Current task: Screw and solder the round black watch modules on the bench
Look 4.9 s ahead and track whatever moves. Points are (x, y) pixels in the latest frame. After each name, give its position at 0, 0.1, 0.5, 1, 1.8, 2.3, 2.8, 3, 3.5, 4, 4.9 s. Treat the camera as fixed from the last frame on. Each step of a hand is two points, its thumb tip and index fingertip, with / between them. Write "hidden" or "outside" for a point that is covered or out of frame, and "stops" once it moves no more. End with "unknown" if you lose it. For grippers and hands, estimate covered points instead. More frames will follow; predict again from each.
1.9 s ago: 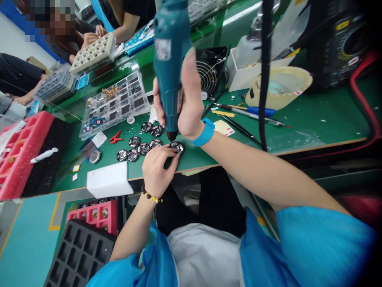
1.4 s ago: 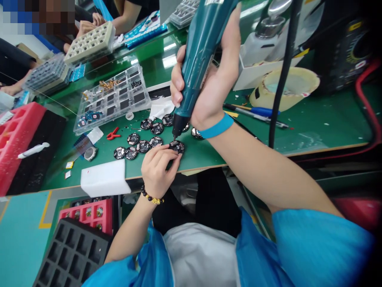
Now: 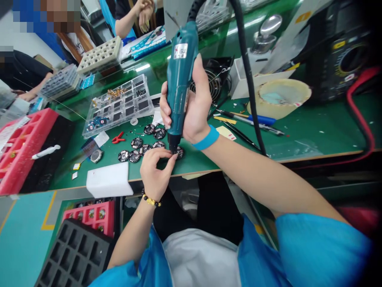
teal electric screwdriver: (180, 81) (182, 79) (178, 72) (173, 79) (176, 78) (183, 79) (183, 82) (182, 79) (192, 75) (173, 80) (164, 87)
right hand: (206, 42)/(172, 96) (216, 39)/(173, 94) (203, 36)/(167, 94) (197, 54)/(162, 105) (198, 52)/(161, 104) (202, 48)/(164, 92) (207, 42)/(168, 94) (213, 41)/(164, 94) (229, 35)/(175, 82) (193, 42)/(165, 102) (181, 60)/(160, 112)

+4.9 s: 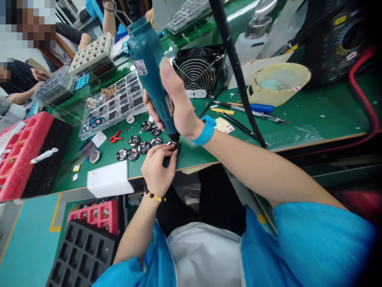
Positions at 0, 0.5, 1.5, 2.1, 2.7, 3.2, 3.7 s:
teal electric screwdriver: (153, 78) (153, 81) (166, 81) (183, 62) (173, 75) (166, 85) (157, 84)
left hand: (175, 152)/(176, 155) (175, 152)/(176, 155) (172, 151)/(172, 155) (164, 198)/(165, 199) (95, 208)/(96, 210) (109, 182)/(105, 184) (100, 201)/(98, 202)
right hand: (167, 47)/(152, 107) (168, 48)/(151, 111) (194, 30)/(156, 92) (216, 8)/(172, 71) unknown

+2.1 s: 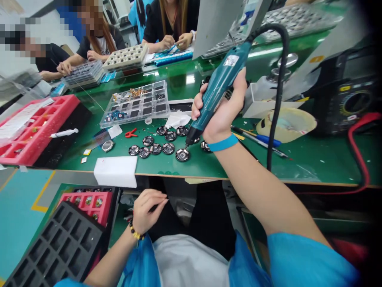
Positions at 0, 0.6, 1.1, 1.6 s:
teal electric screwdriver: (218, 88) (207, 95) (199, 101) (194, 99)
left hand: (164, 199)/(165, 201) (92, 193)/(92, 195) (109, 173)/(104, 174) (95, 189)/(93, 189)

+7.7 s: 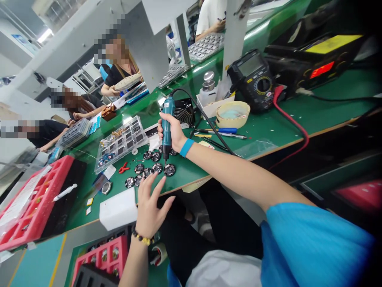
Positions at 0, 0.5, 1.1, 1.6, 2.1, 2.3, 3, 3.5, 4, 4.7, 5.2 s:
teal electric screwdriver: (167, 127) (167, 126) (168, 127) (168, 126) (169, 126) (168, 126) (170, 106) (149, 108) (158, 101) outside hidden
left hand: (166, 194)/(163, 178) (173, 181)/(171, 173) (159, 180)/(160, 175) (149, 173)/(150, 167) (148, 159)/(149, 149) (149, 159)/(149, 150) (175, 165)/(171, 149) (179, 168)/(172, 157) (179, 170)/(175, 156) (182, 183)/(188, 165) (233, 209)/(241, 177)
right hand: (159, 110)/(160, 123) (160, 112)/(160, 122) (161, 111)/(162, 121) (162, 111)/(162, 121) (163, 109)/(162, 120) (162, 110)/(162, 121) (162, 105)/(162, 115) (140, 116)/(147, 120) (151, 101)/(156, 108) (375, 38)/(354, 47) unknown

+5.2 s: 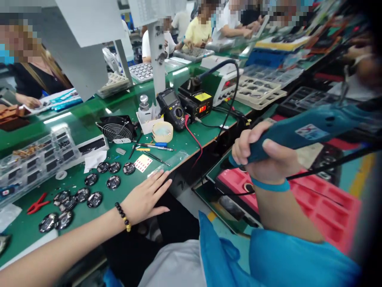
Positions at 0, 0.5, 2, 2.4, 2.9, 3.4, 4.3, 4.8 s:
teal electric screwdriver: (289, 134) (303, 104) (112, 123) (115, 125) (86, 130) (94, 134) (84, 144) (89, 137)
left hand: (168, 210)/(172, 181) (174, 197)/(189, 176) (119, 210)/(125, 198) (118, 187)/(117, 173) (121, 185)/(115, 178) stops
right hand: (259, 144)/(254, 142) (273, 111)/(256, 118) (104, 123)/(105, 131) (103, 124)/(105, 133) (75, 132)/(84, 140) (86, 137)/(96, 143) (71, 161)/(93, 164) (77, 144)/(98, 151)

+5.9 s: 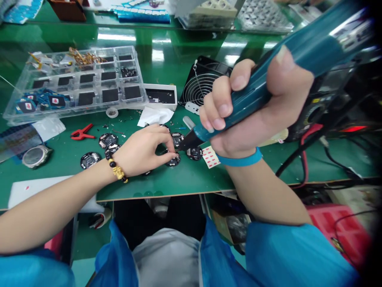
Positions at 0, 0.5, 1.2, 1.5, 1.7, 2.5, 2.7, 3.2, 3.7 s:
teal electric screwdriver: (272, 78) (280, 82) (272, 77) (262, 81) (263, 86) (266, 81) (269, 80) (255, 78) (256, 83)
left hand: (176, 154)/(170, 155) (172, 152)/(167, 153) (171, 165)/(166, 165) (171, 165)/(166, 166) (171, 165)/(166, 165) (176, 160)/(171, 159) (175, 156)/(170, 156) (174, 161)/(169, 162) (173, 161)/(169, 162)

